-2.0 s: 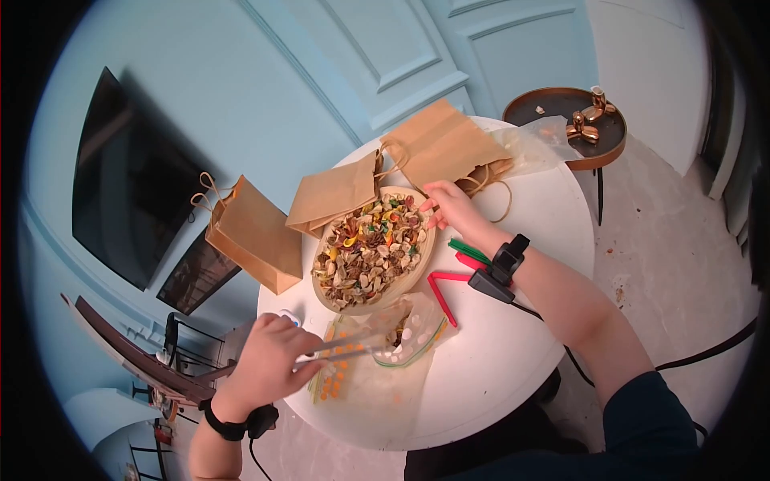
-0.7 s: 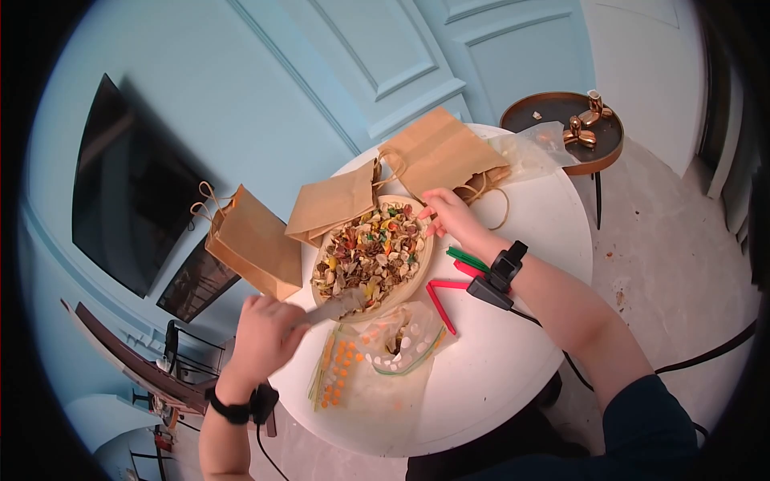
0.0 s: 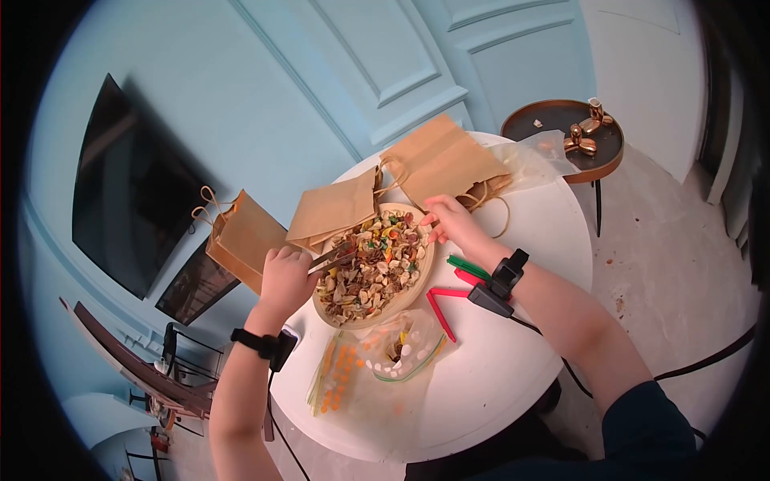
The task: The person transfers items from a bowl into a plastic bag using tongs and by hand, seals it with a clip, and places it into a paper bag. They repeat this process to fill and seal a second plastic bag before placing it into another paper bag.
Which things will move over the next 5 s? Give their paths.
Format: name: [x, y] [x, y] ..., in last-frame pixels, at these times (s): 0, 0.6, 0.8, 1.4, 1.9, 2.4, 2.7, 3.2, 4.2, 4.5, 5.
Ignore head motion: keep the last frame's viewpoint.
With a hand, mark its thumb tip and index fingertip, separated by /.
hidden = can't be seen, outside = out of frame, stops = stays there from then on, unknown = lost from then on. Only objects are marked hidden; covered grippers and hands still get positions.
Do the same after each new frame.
metal tongs: [322, 261] [323, 296] [338, 359] [337, 268] [337, 269] [339, 365] [316, 273] [333, 263] [348, 267] [363, 283] [392, 282]
left hand: [317, 275]/[309, 268] [307, 309]/[298, 307] [319, 369]/[313, 357] [329, 286]/[319, 279] [327, 285]/[319, 278] [325, 375]/[321, 356] [307, 293]/[297, 283] [324, 276]/[316, 271] [340, 290]/[329, 287] [354, 293]/[354, 280] [346, 308]/[358, 302]

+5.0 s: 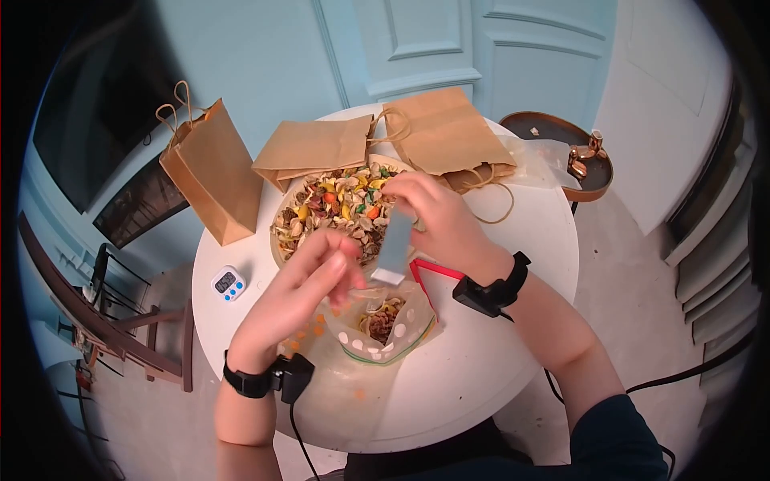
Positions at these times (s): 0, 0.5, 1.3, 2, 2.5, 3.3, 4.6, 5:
metal tongs: [395, 243] [430, 182] [409, 235] [445, 172] [442, 176] [443, 176] [393, 172] [399, 158]
left hand: [349, 264]/[356, 258] [321, 308]/[331, 308] [327, 315]/[324, 312] [316, 279]/[304, 287] [257, 241]/[265, 268] unknown
right hand: [402, 225]/[391, 190] [405, 204]/[385, 195] [393, 307]/[374, 290] [407, 191]/[405, 178] [405, 197]/[404, 179] [409, 199]/[405, 189] [372, 204]/[375, 198] [376, 187]/[376, 184]

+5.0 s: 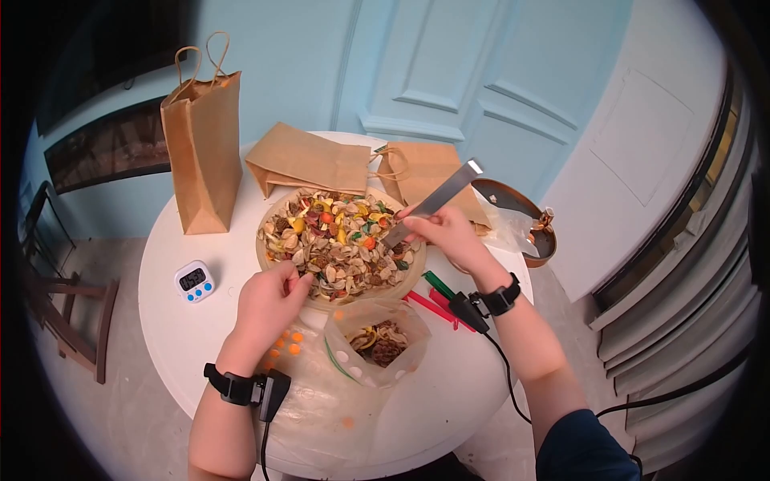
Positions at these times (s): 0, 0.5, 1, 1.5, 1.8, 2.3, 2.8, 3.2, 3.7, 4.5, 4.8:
metal tongs: [433, 202] [451, 245] [397, 208] [447, 209] [456, 243] [419, 221] [435, 209] [457, 274] [469, 228] [441, 227] [450, 213]
right hand: [408, 222]/[401, 219] [412, 291]/[400, 266] [375, 239]/[377, 230] [410, 239]/[400, 221] [419, 282]/[406, 259] [396, 253]/[394, 241] [410, 234]/[405, 229] [425, 315]/[406, 295] [438, 253]/[433, 230] [417, 250]/[411, 237] [425, 231]/[418, 226]

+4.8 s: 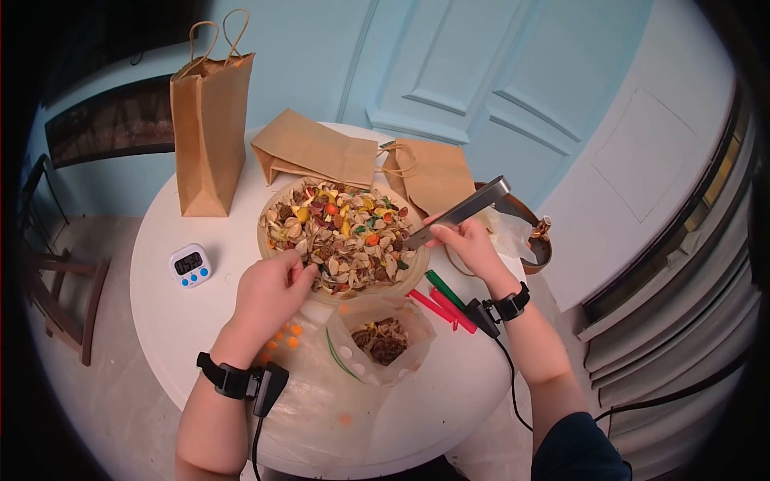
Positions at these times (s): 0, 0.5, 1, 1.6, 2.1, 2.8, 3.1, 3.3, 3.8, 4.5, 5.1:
metal tongs: [458, 213] [467, 211] [473, 224] [442, 205] [455, 262] [403, 214] [410, 206] [432, 198] [464, 231] [440, 211] [450, 250]
small orange potpourri ball: [372, 239] [372, 239] [372, 239] [372, 239] [372, 239] [372, 239] [370, 240] [371, 275] [375, 362] stops
right hand: [433, 229]/[425, 224] [447, 219]/[433, 216] [439, 241]/[432, 222] [413, 220]/[408, 216] [420, 291]/[407, 275] [384, 239]/[381, 227] [389, 231]/[387, 220] [401, 223]/[396, 214] [428, 270]/[414, 248] [414, 235]/[409, 231] [415, 281]/[404, 265]

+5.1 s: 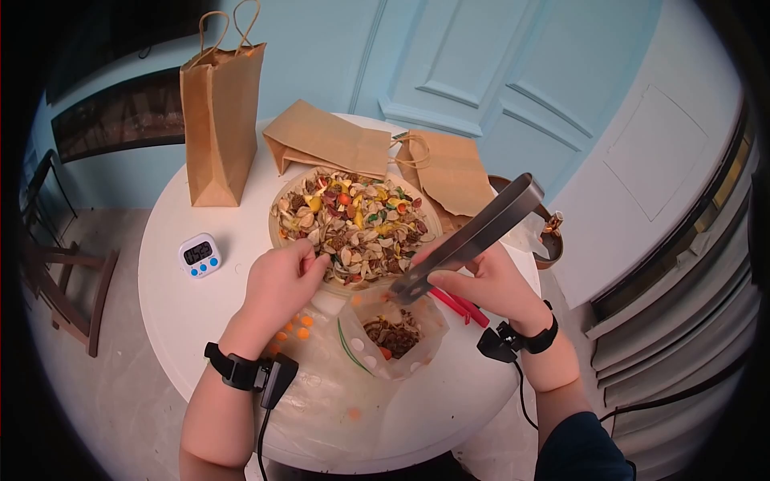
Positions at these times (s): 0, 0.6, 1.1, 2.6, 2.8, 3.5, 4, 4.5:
metal tongs: [467, 240] [449, 175] [442, 174] [357, 205] [338, 198] [275, 192] [279, 199] [284, 204]
right hand: [431, 272]/[420, 256] [427, 184]/[424, 185] [416, 185]/[415, 188] [357, 260]/[360, 249] [374, 231]/[369, 220] [505, 207]/[484, 207] [507, 213]/[488, 214] [502, 213]/[483, 215]

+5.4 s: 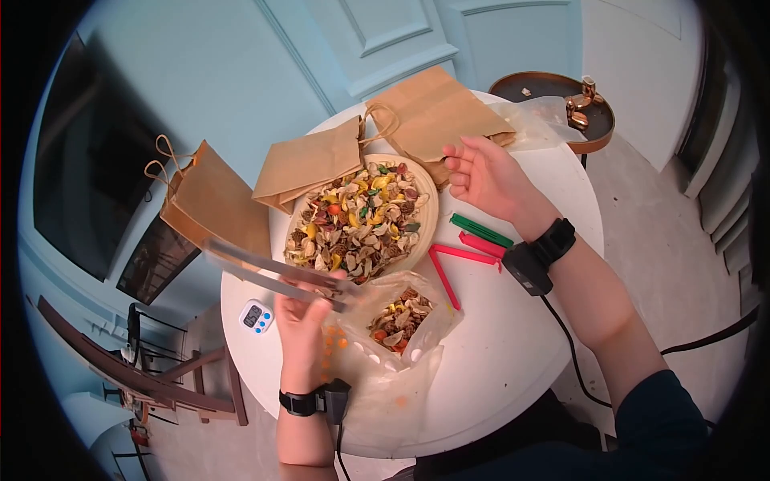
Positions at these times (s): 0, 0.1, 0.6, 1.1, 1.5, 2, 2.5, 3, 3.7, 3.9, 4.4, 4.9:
metal tongs: [279, 275] [259, 275] [281, 266] [282, 263] [271, 272] [272, 274] [282, 265] [259, 276] [269, 267] [275, 263] [267, 267] [289, 291]
left hand: [330, 298]/[315, 272] [309, 282]/[297, 264] [332, 277]/[312, 257] [327, 272]/[313, 258] [310, 280]/[301, 268] [324, 285]/[311, 271] [327, 280]/[308, 264] [298, 282]/[292, 272] [316, 271]/[299, 261] [323, 269]/[307, 258] [313, 266]/[301, 261] [335, 322]/[320, 292]

